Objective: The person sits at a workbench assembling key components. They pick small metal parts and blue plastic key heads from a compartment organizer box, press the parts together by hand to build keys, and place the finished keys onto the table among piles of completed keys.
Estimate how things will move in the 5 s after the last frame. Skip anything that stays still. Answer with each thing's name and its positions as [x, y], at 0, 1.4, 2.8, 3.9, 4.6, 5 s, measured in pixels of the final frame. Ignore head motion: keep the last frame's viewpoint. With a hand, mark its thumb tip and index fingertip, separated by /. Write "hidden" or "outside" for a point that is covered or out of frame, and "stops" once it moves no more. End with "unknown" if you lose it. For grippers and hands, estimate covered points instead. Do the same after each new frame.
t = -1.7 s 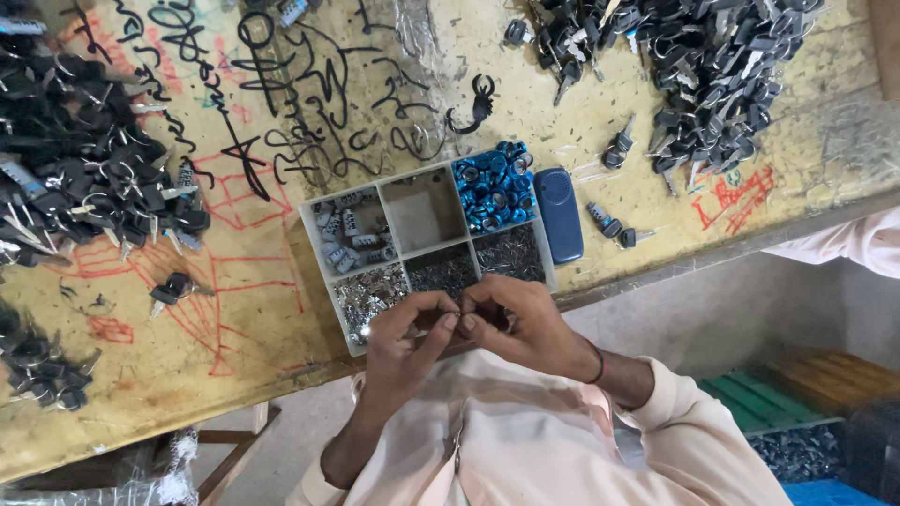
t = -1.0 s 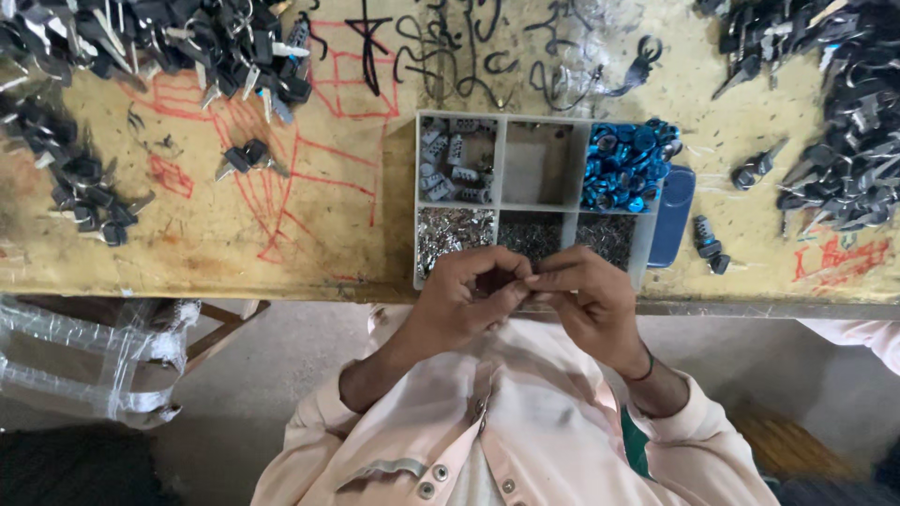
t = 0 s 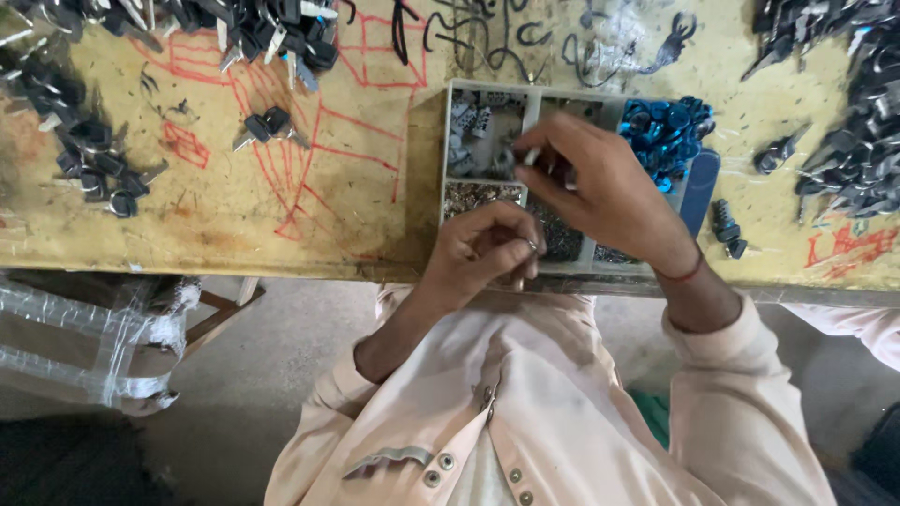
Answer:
black keys with blue-capped lock cylinder: [728, 229] [728, 229] [728, 229] [755, 241] [583, 228] hidden
gray metal lock cylinder: [532, 157] [567, 239] [533, 257] [548, 252] hidden hidden
shiny blue cap: hidden hidden [539, 248] [563, 254] [579, 264] hidden
left hand: [526, 249]/[532, 242] [549, 254]/[552, 235] [525, 265]/[542, 247] [549, 261]/[567, 242] [566, 281]/[564, 254] [469, 241]/[469, 228]
right hand: [521, 180]/[518, 151] [566, 254]/[574, 223] [552, 252]/[555, 241] [730, 246]/[758, 229] [556, 299]/[582, 230] [565, 240]/[580, 204]

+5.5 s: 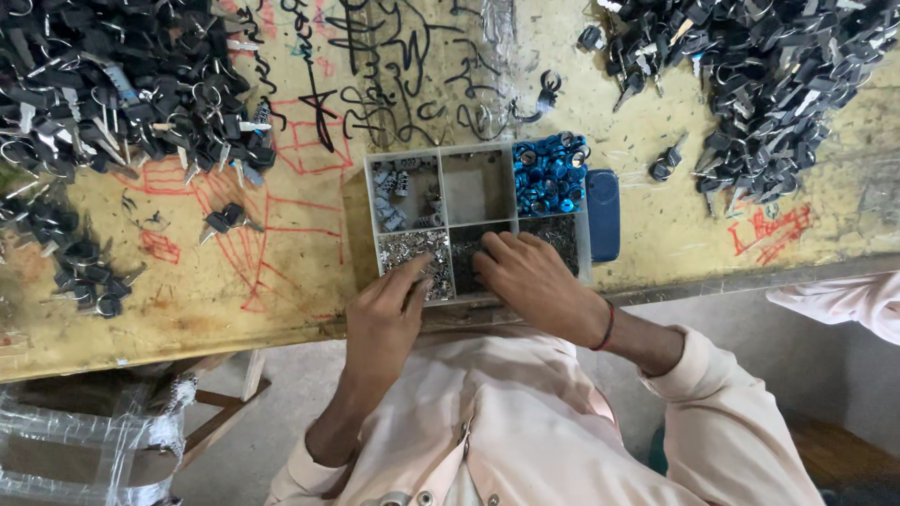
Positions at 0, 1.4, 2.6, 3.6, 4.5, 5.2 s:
left hand: [427, 284]/[425, 266] [471, 290]/[477, 281] [491, 290]/[493, 283] [493, 277]/[496, 272] [488, 281]/[490, 274] [479, 284]/[487, 275]
right hand: [486, 282]/[487, 266] [488, 296]/[486, 291] [549, 273]/[548, 259] [509, 281]/[512, 277] [506, 279]/[509, 273] [507, 286]/[492, 270]

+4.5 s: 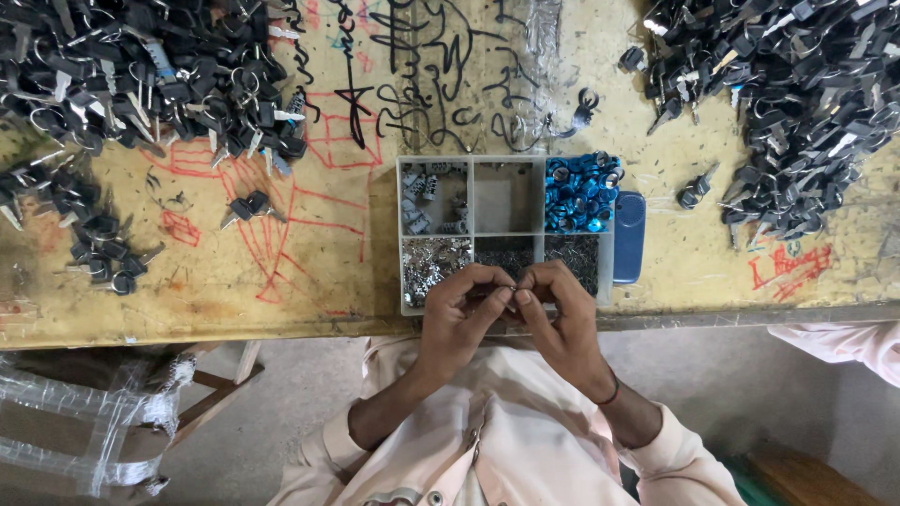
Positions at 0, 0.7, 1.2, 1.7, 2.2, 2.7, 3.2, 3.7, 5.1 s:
gray metal lock cylinder: hidden hidden hidden hidden hidden [515, 273] [505, 286] stops
left hand: [505, 293]/[508, 285] [496, 294]/[504, 285] [493, 308]/[503, 303] [499, 309]/[508, 303] [500, 310]/[505, 308] [477, 290]/[485, 287] [484, 287]/[488, 284] [492, 300]/[493, 297] [509, 304]/[502, 289]
right hand: [523, 292]/[526, 286] [523, 298]/[511, 281] [508, 317]/[509, 293] [514, 314]/[514, 288] [452, 196]/[432, 185] [515, 290]/[506, 262] [518, 295]/[507, 268] [524, 298]/[512, 273] [524, 309]/[515, 280]

